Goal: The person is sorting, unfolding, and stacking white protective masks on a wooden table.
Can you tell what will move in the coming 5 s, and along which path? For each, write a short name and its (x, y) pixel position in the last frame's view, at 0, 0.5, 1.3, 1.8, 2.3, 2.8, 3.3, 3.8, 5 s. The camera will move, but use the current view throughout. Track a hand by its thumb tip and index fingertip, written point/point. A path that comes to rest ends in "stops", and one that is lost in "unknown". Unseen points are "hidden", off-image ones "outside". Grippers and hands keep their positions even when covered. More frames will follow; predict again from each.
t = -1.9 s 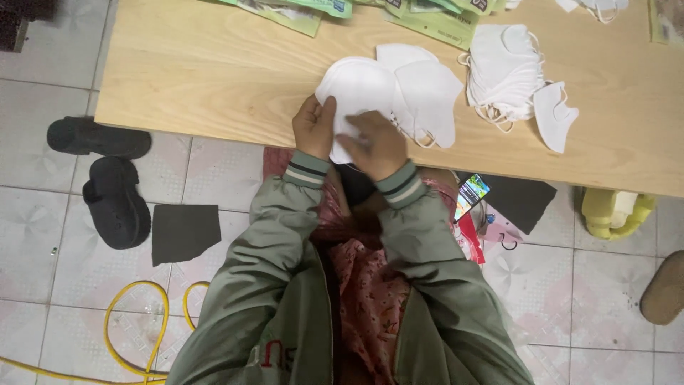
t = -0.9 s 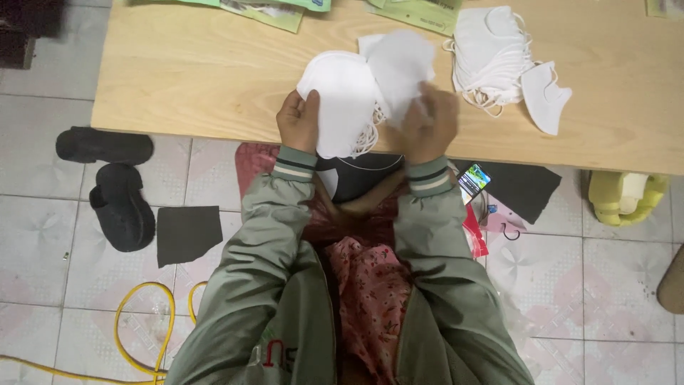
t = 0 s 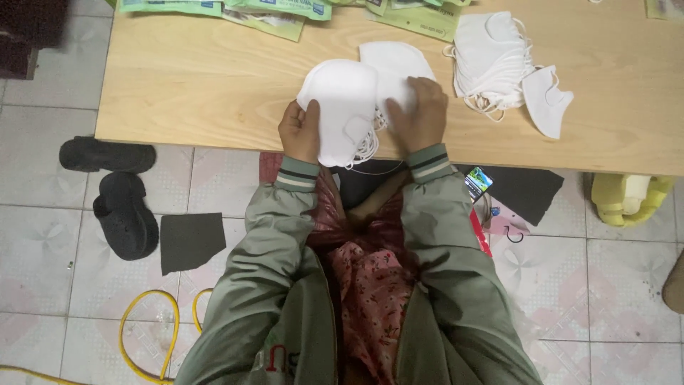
white folded mask: (393, 73) (413, 75) (394, 78) (347, 99) (347, 100) (346, 100) (350, 107) hidden hidden
white folded mask: hidden hidden (411, 83) (411, 83) (411, 83) (411, 83) (416, 77) (394, 77) (344, 104)
left hand: (310, 102)/(313, 100) (309, 103)/(311, 99) (319, 109)/(321, 96) (325, 104)/(325, 100) (316, 105)/(327, 105) (319, 107)/(329, 107) (309, 101)/(327, 110) (322, 103)/(328, 107) (319, 103)/(329, 105)
right hand: (388, 102)/(405, 82) (409, 109)/(426, 95) (395, 109)/(398, 89) (351, 133)/(341, 117) (326, 142)/(334, 127) (339, 152)/(337, 140) (415, 108)/(448, 86) (413, 103)/(416, 93) (360, 129)/(360, 123)

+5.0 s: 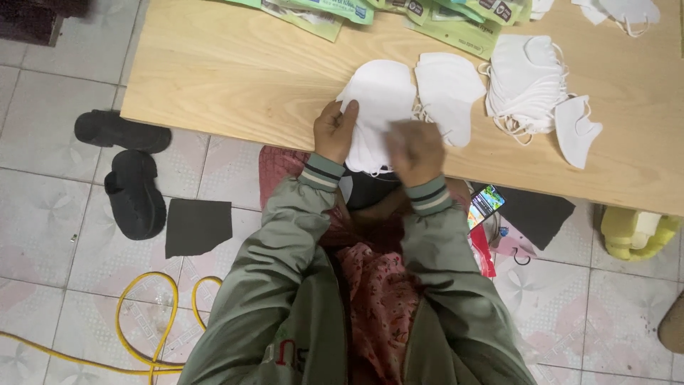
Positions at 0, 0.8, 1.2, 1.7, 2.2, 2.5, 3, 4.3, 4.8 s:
white folded mask: (449, 92) (450, 83) (379, 106) (376, 107) hidden hidden hidden hidden hidden
white folded mask: hidden hidden (446, 87) (446, 87) (448, 85) (441, 83) (377, 104) hidden hidden
white folded mask: hidden hidden hidden hidden hidden hidden (448, 99) (447, 90) (429, 82)
right hand: (391, 131)/(392, 125) (454, 110)/(460, 104) (397, 134)/(389, 116) (428, 113)/(431, 104) (447, 117)/(466, 98) (435, 114)/(435, 106) (377, 155)/(368, 144) (460, 117)/(472, 106) (436, 110)/(434, 107)

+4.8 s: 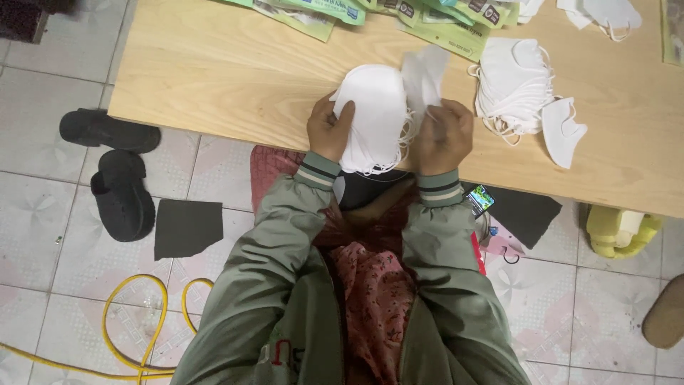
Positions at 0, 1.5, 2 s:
stack of white masks: (373, 117) (375, 125) (393, 131)
white folded mask: (424, 83) (387, 102) (413, 109)
left hand: (348, 100)/(350, 103) (358, 108)/(365, 97) (383, 106)/(384, 94)
right hand: (431, 111)/(428, 108) (384, 120)/(385, 73) (408, 121)/(413, 91)

